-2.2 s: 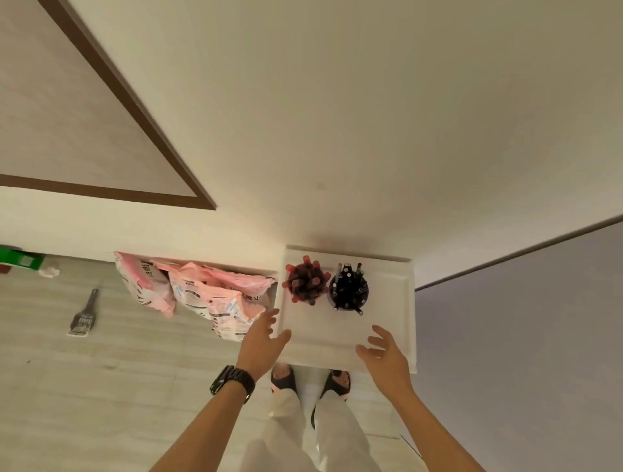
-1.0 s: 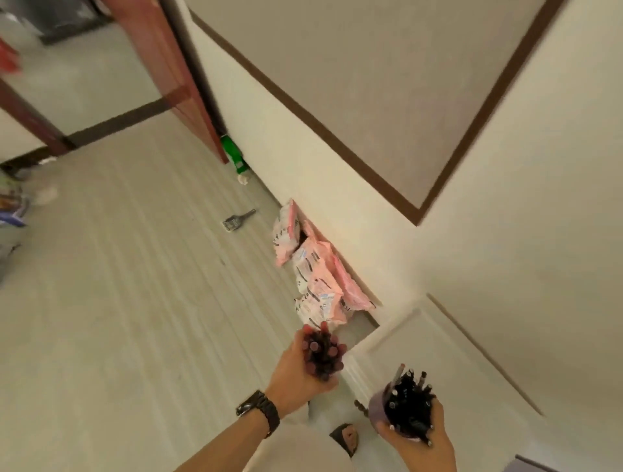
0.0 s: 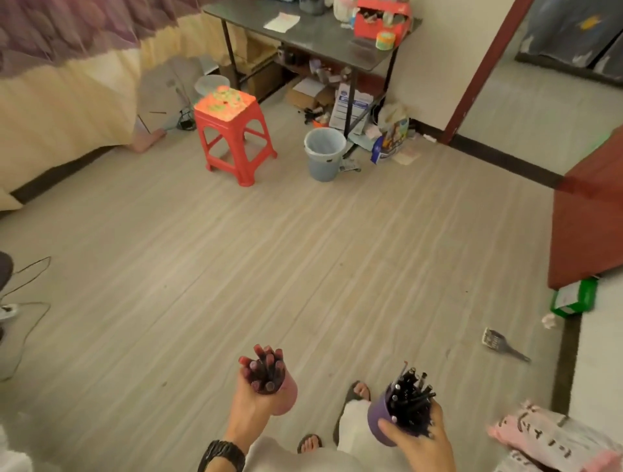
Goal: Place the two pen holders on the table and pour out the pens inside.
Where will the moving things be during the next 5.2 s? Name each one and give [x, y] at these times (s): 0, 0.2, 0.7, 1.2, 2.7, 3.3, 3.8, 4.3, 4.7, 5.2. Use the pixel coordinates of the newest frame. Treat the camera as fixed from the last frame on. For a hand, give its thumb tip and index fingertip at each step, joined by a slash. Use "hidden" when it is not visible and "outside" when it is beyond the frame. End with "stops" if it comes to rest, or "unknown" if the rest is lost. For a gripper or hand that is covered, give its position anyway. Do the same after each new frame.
pink perforated pen holder: [279, 389] [288, 336] [277, 205] [254, 112] [260, 21] outside outside outside [249, 2] [242, 7]
purple perforated pen holder: [391, 417] [382, 342] [349, 167] [318, 134] [292, 18] outside outside outside outside outside
bunch of red markers: [264, 369] [272, 318] [261, 193] [244, 98] [255, 11] outside outside outside outside outside
bunch of black pens: [410, 398] [394, 325] [351, 160] [328, 129] [297, 21] outside outside outside outside outside
left hand: [295, 373]/[269, 345] [298, 320]/[271, 305] [285, 198]/[262, 198] [259, 107]/[245, 100] [263, 19]/[256, 20] outside outside outside/[259, 1] outside/[257, 4] outside/[249, 8]
right hand: [378, 427]/[413, 397] [371, 347]/[400, 324] [342, 172]/[352, 155] [310, 134]/[330, 132] [284, 18]/[298, 23] outside outside outside/[268, 8] outside/[262, 6] outside/[262, 9]

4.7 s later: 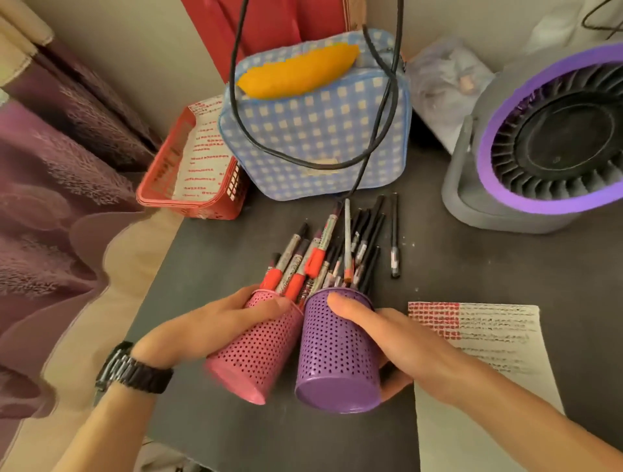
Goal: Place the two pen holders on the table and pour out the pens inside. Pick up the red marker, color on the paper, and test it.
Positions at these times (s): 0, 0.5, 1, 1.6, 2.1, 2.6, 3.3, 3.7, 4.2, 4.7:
pink perforated pen holder: [258, 348] [239, 388] [250, 439] outside outside stops
purple perforated pen holder: [339, 350] [334, 447] outside outside outside outside stops
bunch of red markers: [300, 261] [292, 317] [292, 317] [292, 317] [292, 317] [292, 317] [289, 285] [298, 291] stops
bunch of black pens: [358, 248] [362, 307] [362, 307] [362, 307] [362, 307] [362, 307] [363, 298] [365, 314] stops
lined paper with red marks: [487, 389] [487, 389] [487, 389] [487, 389] [487, 389] outside outside outside stops
red capped marker: hidden hidden hidden [252, 331] [252, 331] [252, 331] [252, 331] [240, 307] [228, 312] outside
left hand: [287, 302]/[280, 294] [249, 355]/[260, 341] [236, 415]/[255, 363] outside [587, 353]/[568, 278] outside/[448, 392] [361, 346]/[346, 293] [274, 324]/[254, 292] [227, 331]/[227, 319] [403, 444]/[416, 448]
right hand: [328, 301]/[328, 341] [330, 391]/[341, 377] outside/[398, 397] outside outside [543, 411]/[563, 383] [499, 432]/[516, 379] [500, 435]/[515, 380] [502, 436]/[519, 381] [519, 468]/[524, 410]

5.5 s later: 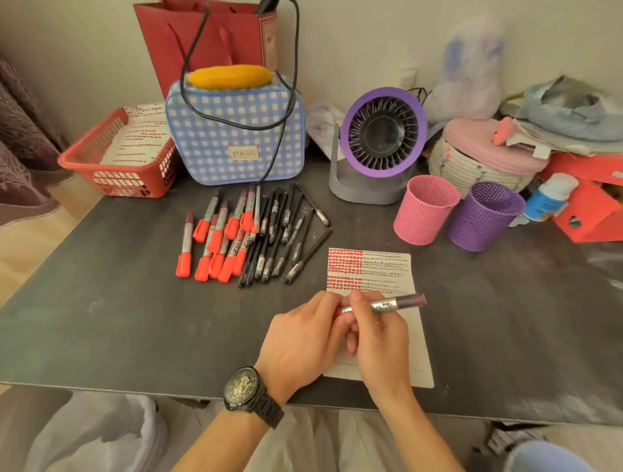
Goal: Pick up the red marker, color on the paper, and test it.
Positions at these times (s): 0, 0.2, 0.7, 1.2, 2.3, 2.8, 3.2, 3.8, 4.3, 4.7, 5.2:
lined paper with red marks: [376, 316] [376, 316] [376, 316] [376, 316] [386, 350] [391, 345] stops
red capped marker: [380, 306] [383, 305] [381, 304] [385, 310] [392, 283] [383, 292] [378, 291] [378, 291] [378, 290] [426, 276] [404, 307]
left hand: [354, 310]/[343, 311] [360, 315]/[333, 329] [360, 318]/[333, 341] [367, 323]/[326, 351] [351, 349]/[326, 321] [345, 337]/[322, 325] [344, 336]/[321, 327] [345, 337]/[321, 327] [344, 338]/[320, 327] [344, 336]/[318, 328] [317, 303]/[322, 299]
right hand: [355, 289]/[342, 311] [354, 294]/[345, 302] [357, 296]/[346, 311] [362, 294]/[356, 306] [353, 269]/[355, 284] [354, 291]/[355, 309] [350, 290]/[351, 308] [350, 290]/[353, 309] [351, 291]/[353, 310] [394, 252]/[389, 258] [401, 300]/[401, 306]

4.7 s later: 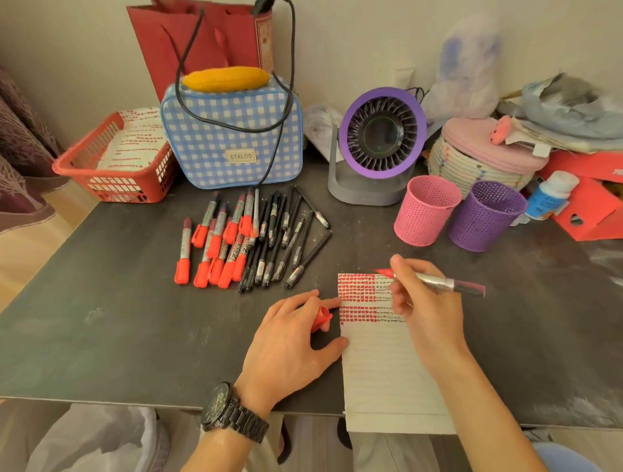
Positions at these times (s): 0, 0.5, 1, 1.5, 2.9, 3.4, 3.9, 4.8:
red capped marker: [430, 281] [407, 313] [394, 317] [372, 329] [202, 318] [133, 333] [156, 331] [156, 341]
red capped marker: [184, 251] [184, 251] [184, 251] [184, 251] [184, 251] [184, 251] [184, 251] [165, 241]
left hand: [348, 343]/[321, 335] [319, 310]/[324, 306] [330, 321]/[335, 290] [339, 326]/[340, 326] [174, 343]/[185, 335] [124, 353]/[130, 339] [140, 347]/[144, 344] [172, 248]/[164, 261]
right hand: [396, 257]/[391, 263] [404, 306]/[405, 312] [398, 312]/[393, 311] [371, 321]/[375, 311] [331, 343]/[335, 328] [340, 373]/[348, 348] [367, 356]/[378, 330] [385, 341]/[381, 334]

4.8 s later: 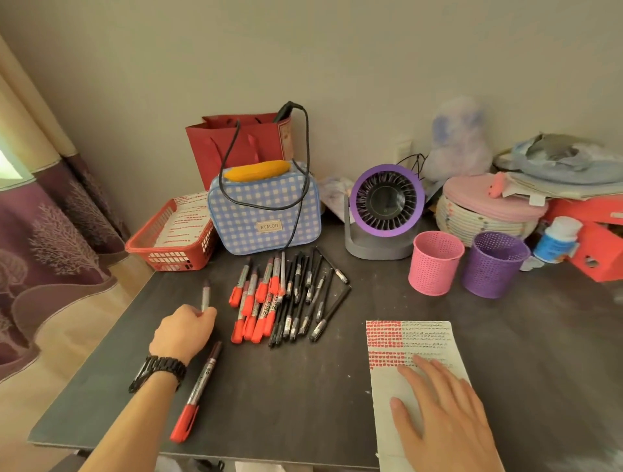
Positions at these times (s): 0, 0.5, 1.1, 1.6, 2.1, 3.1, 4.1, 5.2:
red capped marker: [205, 302] [370, 338] [407, 382] [412, 382] [437, 339] [415, 355] [413, 355] [423, 347]
left hand: [211, 308]/[204, 320] [353, 360]/[360, 350] [379, 377]/[377, 395] [370, 376]/[361, 417] [367, 371]/[358, 352] [380, 392]/[354, 366] stops
right hand: [401, 388]/[402, 384] [392, 403]/[398, 388] [418, 353]/[418, 371] [415, 341]/[431, 382] [474, 311]/[430, 333] [387, 352]/[391, 365] [385, 351]/[388, 365] [393, 330]/[399, 342]

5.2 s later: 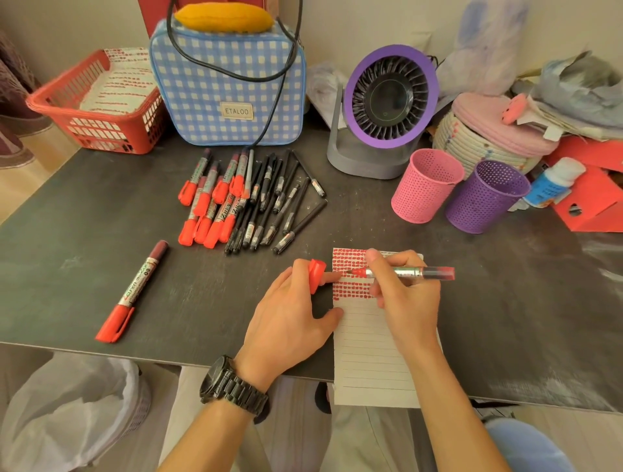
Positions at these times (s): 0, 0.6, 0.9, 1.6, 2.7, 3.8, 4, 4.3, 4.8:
red capped marker: [401, 272] [403, 277] [397, 279] [377, 284] [331, 299] [294, 435] [282, 400] [269, 366] [175, 289]
left hand: [344, 309]/[322, 280] [321, 276]/[316, 277] [319, 276]/[324, 258] [327, 287]/[334, 267] [297, 289]/[281, 246] [261, 296]/[235, 356] [235, 286]/[231, 338] [207, 342]/[231, 347] [121, 338]/[125, 331]
right hand: [372, 251]/[376, 265] [403, 270]/[400, 273] [399, 274]/[394, 278] [388, 279]/[383, 282] [348, 307]/[335, 295] [295, 438]/[296, 448] [285, 401]/[285, 411] [286, 345]/[283, 345] [187, 261]/[209, 243]

